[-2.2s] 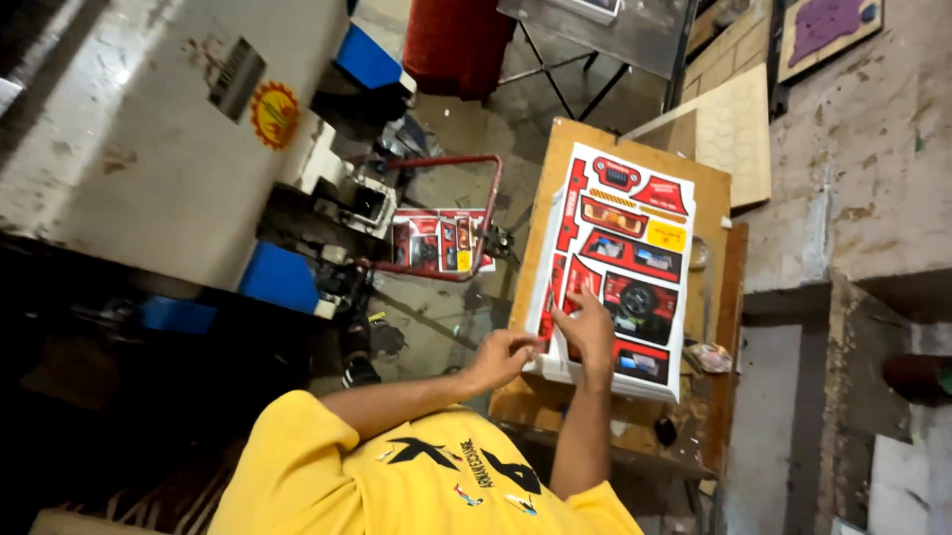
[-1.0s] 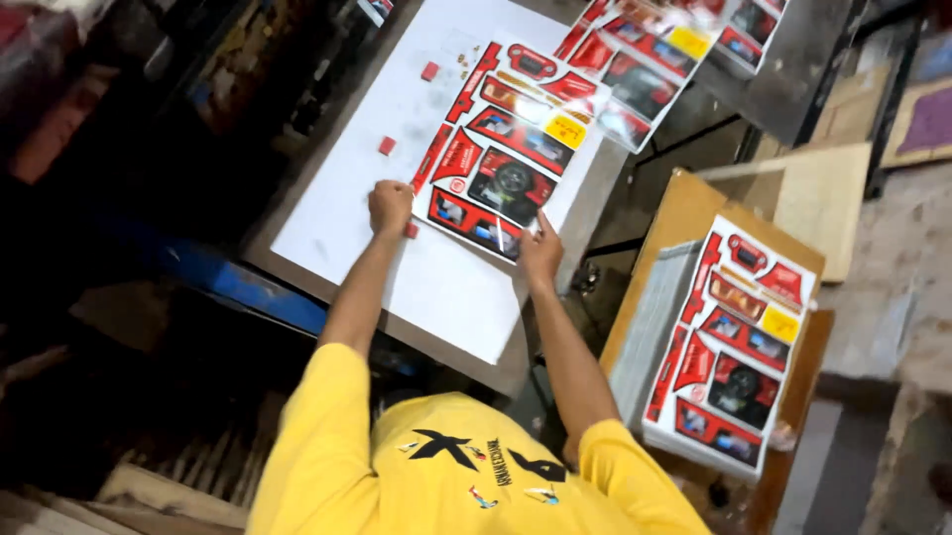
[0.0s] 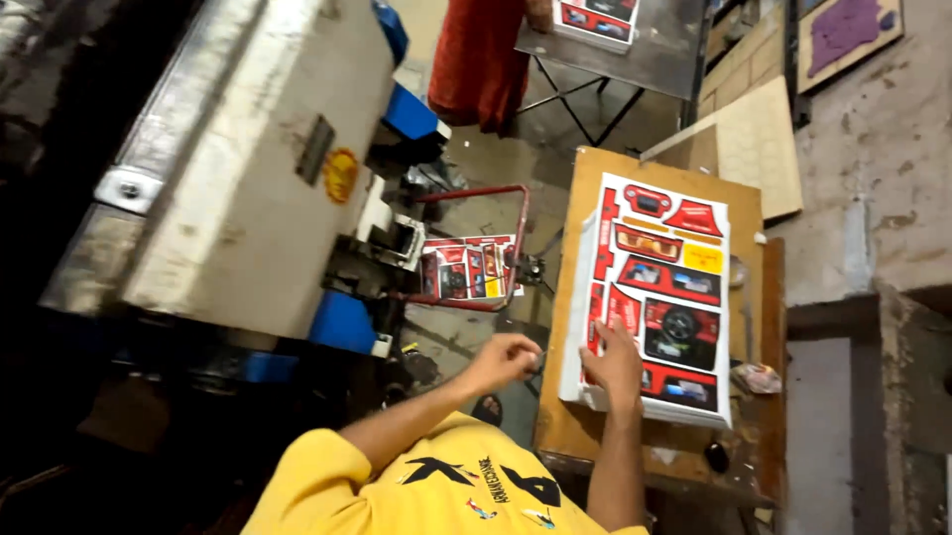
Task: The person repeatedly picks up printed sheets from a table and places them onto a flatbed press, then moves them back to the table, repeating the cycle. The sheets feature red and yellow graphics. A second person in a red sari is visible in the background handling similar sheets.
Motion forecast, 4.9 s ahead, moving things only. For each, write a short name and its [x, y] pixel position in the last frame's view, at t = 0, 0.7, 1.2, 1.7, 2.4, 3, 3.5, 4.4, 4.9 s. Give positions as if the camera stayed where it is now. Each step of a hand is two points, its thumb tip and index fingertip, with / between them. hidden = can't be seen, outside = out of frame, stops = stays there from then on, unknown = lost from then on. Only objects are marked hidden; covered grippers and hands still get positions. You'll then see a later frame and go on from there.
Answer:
red and yellow printed sheet: [659, 293] [655, 287] [496, 146] [361, 150] hidden hidden hidden outside outside
red and yellow printed sheet: hidden hidden [655, 285] [655, 285] [655, 285] [639, 292] [590, 249] [341, 159] hidden
left hand: [531, 352]/[536, 350] [604, 336]/[612, 327] [381, 239]/[388, 245] [261, 195]/[255, 203] [474, 330]/[477, 326] [601, 362]/[606, 373] [534, 281]/[539, 256] [252, 213]/[242, 214] [529, 361]/[531, 357]
right hand: [582, 349]/[602, 319] [681, 378]/[709, 368] [520, 254]/[527, 221] [376, 202]/[383, 181] [571, 341]/[608, 309] [628, 363]/[650, 335] [619, 321]/[606, 308] [439, 240]/[436, 224] [581, 345]/[612, 316]

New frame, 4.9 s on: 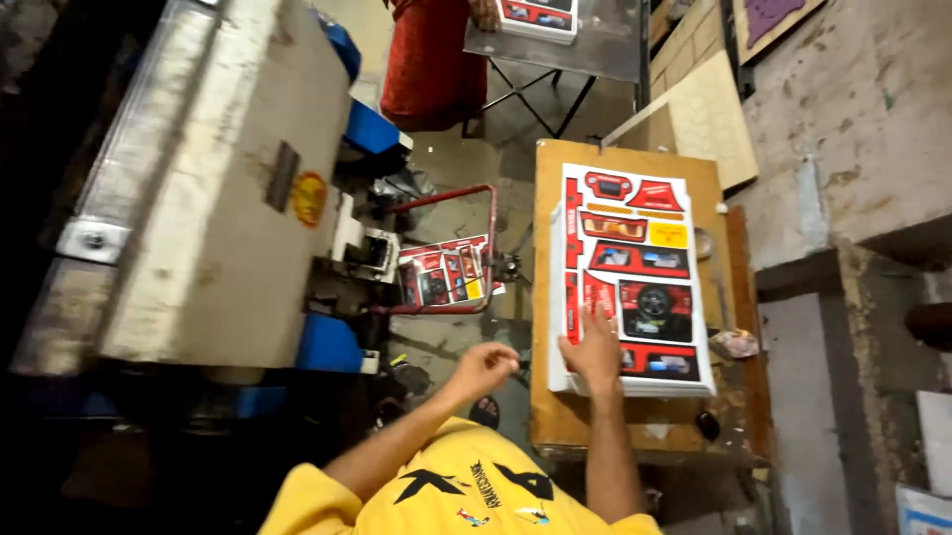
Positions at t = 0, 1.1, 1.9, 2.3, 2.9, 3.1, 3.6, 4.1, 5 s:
red and yellow printed sheet: [632, 275] [499, 200] [280, 186] hidden hidden hidden [196, 175] stops
red and yellow printed sheet: hidden [632, 261] [632, 261] [632, 261] [629, 261] [623, 252] [505, 211] [335, 181] hidden
left hand: [511, 363]/[513, 358] [418, 266]/[422, 257] [194, 259]/[179, 266] [368, 312]/[373, 308] [576, 331]/[585, 337] [592, 326]/[592, 321] [426, 265]/[417, 247] [251, 243]/[252, 248] [512, 361]/[511, 352]
right hand: [562, 338]/[589, 304] [547, 279]/[536, 261] [354, 260]/[350, 230] [552, 315]/[575, 288] [586, 323]/[605, 291] [630, 326]/[654, 302] [553, 285]/[543, 274] [365, 241]/[378, 214] [565, 324]/[578, 290]

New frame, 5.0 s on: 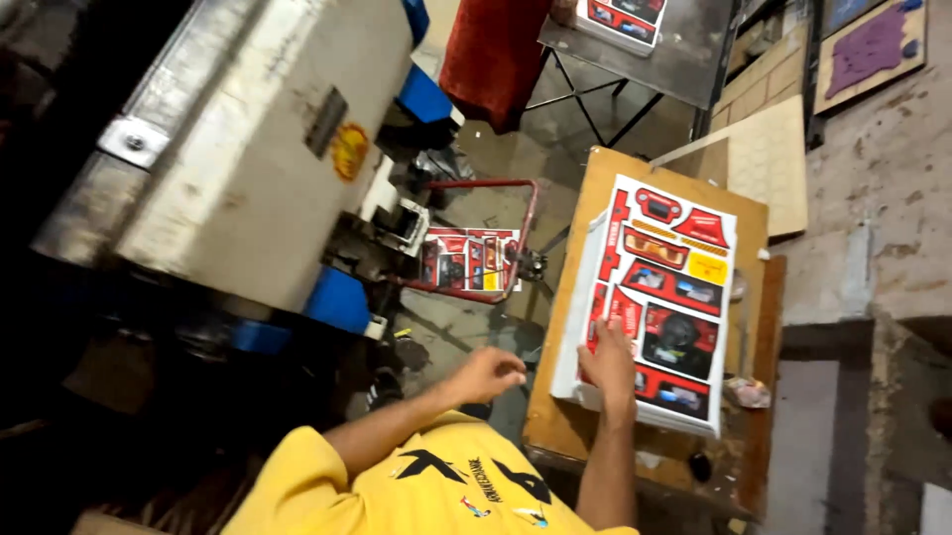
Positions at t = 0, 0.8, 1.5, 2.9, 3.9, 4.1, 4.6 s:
red and yellow printed sheet: [662, 300] [640, 279] [389, 159] hidden hidden [605, 27] [605, 27]
red and yellow printed sheet: hidden hidden [640, 306] [640, 306] [469, 162] [389, 151] outside
left hand: [518, 373]/[519, 364] [577, 305]/[587, 295] [274, 184]/[276, 192] [594, 336]/[581, 313] [370, 215]/[373, 219] [283, 180]/[283, 184] [198, 203]/[210, 207]
right hand: [579, 348]/[600, 318] [655, 369]/[666, 361] [394, 223]/[399, 206] [568, 348]/[595, 315] [482, 225]/[505, 201] [397, 192]/[419, 165] [487, 251]/[493, 225]

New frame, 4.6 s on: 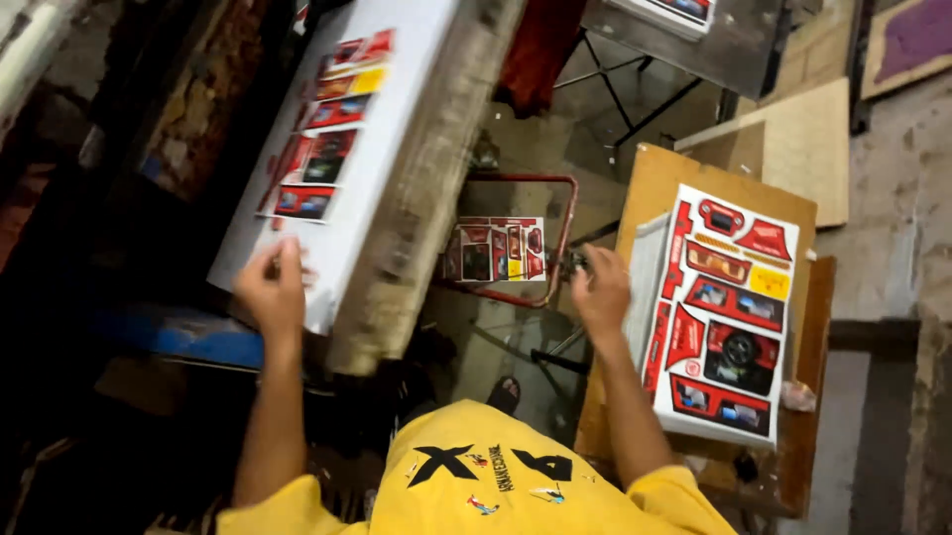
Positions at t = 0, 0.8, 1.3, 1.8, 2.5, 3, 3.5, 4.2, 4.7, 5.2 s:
red and yellow printed sheet: [724, 312] [765, 323] [712, 284] [446, 146] [369, 129] [369, 129] [369, 129] [369, 129] hidden hidden
red and yellow printed sheet: hidden hidden [724, 305] [724, 305] [724, 305] [724, 305] [716, 302] [506, 148] [414, 144] hidden
left hand: [293, 246]/[302, 246] [672, 364]/[672, 378] [644, 329]/[651, 310] [368, 206]/[367, 214] [432, 290]/[443, 289] [660, 391]/[659, 386] [675, 364]/[675, 368] [419, 204]/[419, 214] [332, 212]/[316, 214] [592, 346]/[591, 340]
right hand: [580, 275]/[587, 249] [677, 350]/[697, 316] [713, 356]/[697, 342] [495, 218]/[498, 199] [639, 323]/[664, 302] [663, 350]/[681, 322] [735, 394]/[758, 381] [531, 243]/[541, 216] [508, 242]/[510, 216] [673, 356]/[702, 330]

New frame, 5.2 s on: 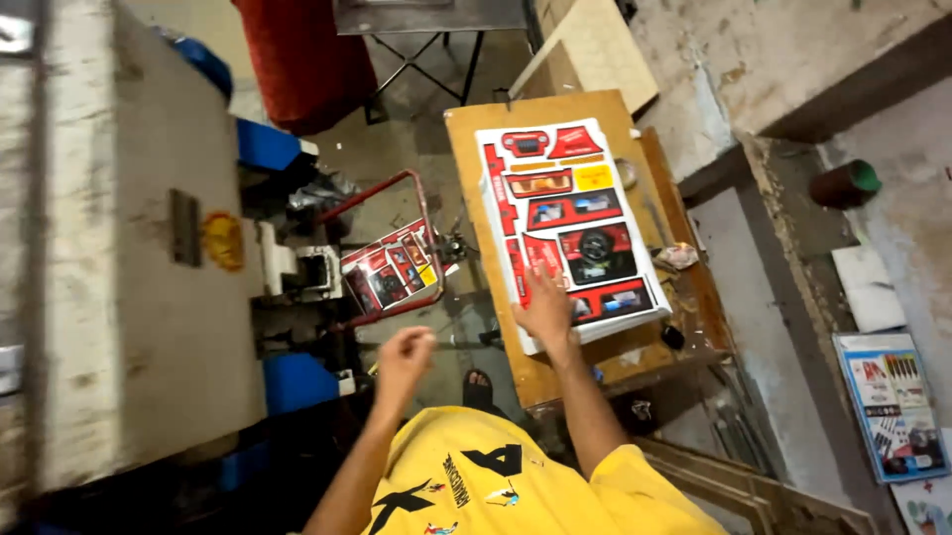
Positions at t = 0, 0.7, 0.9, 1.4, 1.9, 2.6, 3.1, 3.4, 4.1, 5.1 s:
red and yellow printed sheet: [568, 226] [547, 223] [537, 215] [304, 184] [213, 228] hidden hidden hidden [330, 102] hidden
left hand: [427, 340]/[426, 334] [530, 298]/[532, 289] [505, 267]/[498, 243] [223, 301]/[236, 311] [119, 343]/[118, 356] [482, 356]/[480, 347] [524, 313]/[517, 302] [520, 320]/[514, 306] [505, 332]/[506, 323] [499, 310]/[504, 305]
right hand: [515, 305]/[529, 267] [602, 296]/[612, 275] [599, 290]/[598, 281] [367, 268]/[362, 246] [266, 298]/[252, 278] [514, 307]/[520, 272] [529, 290]/[530, 289] [528, 287]/[530, 285] [526, 307]/[528, 293] [527, 316]/[526, 264]

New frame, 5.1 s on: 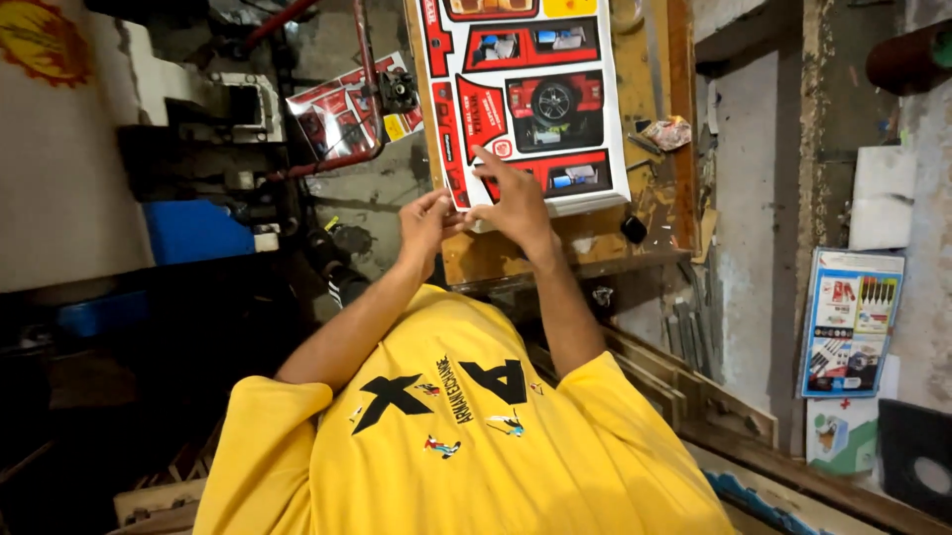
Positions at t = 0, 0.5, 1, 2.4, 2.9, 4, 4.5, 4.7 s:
red and yellow printed sheet: [524, 89] [537, 92] [441, 37] hidden hidden outside stops
red and yellow printed sheet: hidden hidden [531, 68] [531, 68] [518, 77] outside outside hidden
left hand: [445, 199]/[454, 193] [457, 192]/[463, 193] [330, 144]/[332, 118] [365, 220]/[365, 208] [469, 186]/[481, 188] [12, 155]/[26, 160] outside [167, 205]/[179, 198]
right hand: [472, 215]/[478, 146] [480, 197]/[492, 146] [501, 146]/[498, 121] [462, 187]/[480, 144] [507, 182]/[519, 143] [178, 155]/[168, 113] [374, 165]/[385, 124] [458, 189]/[486, 142]

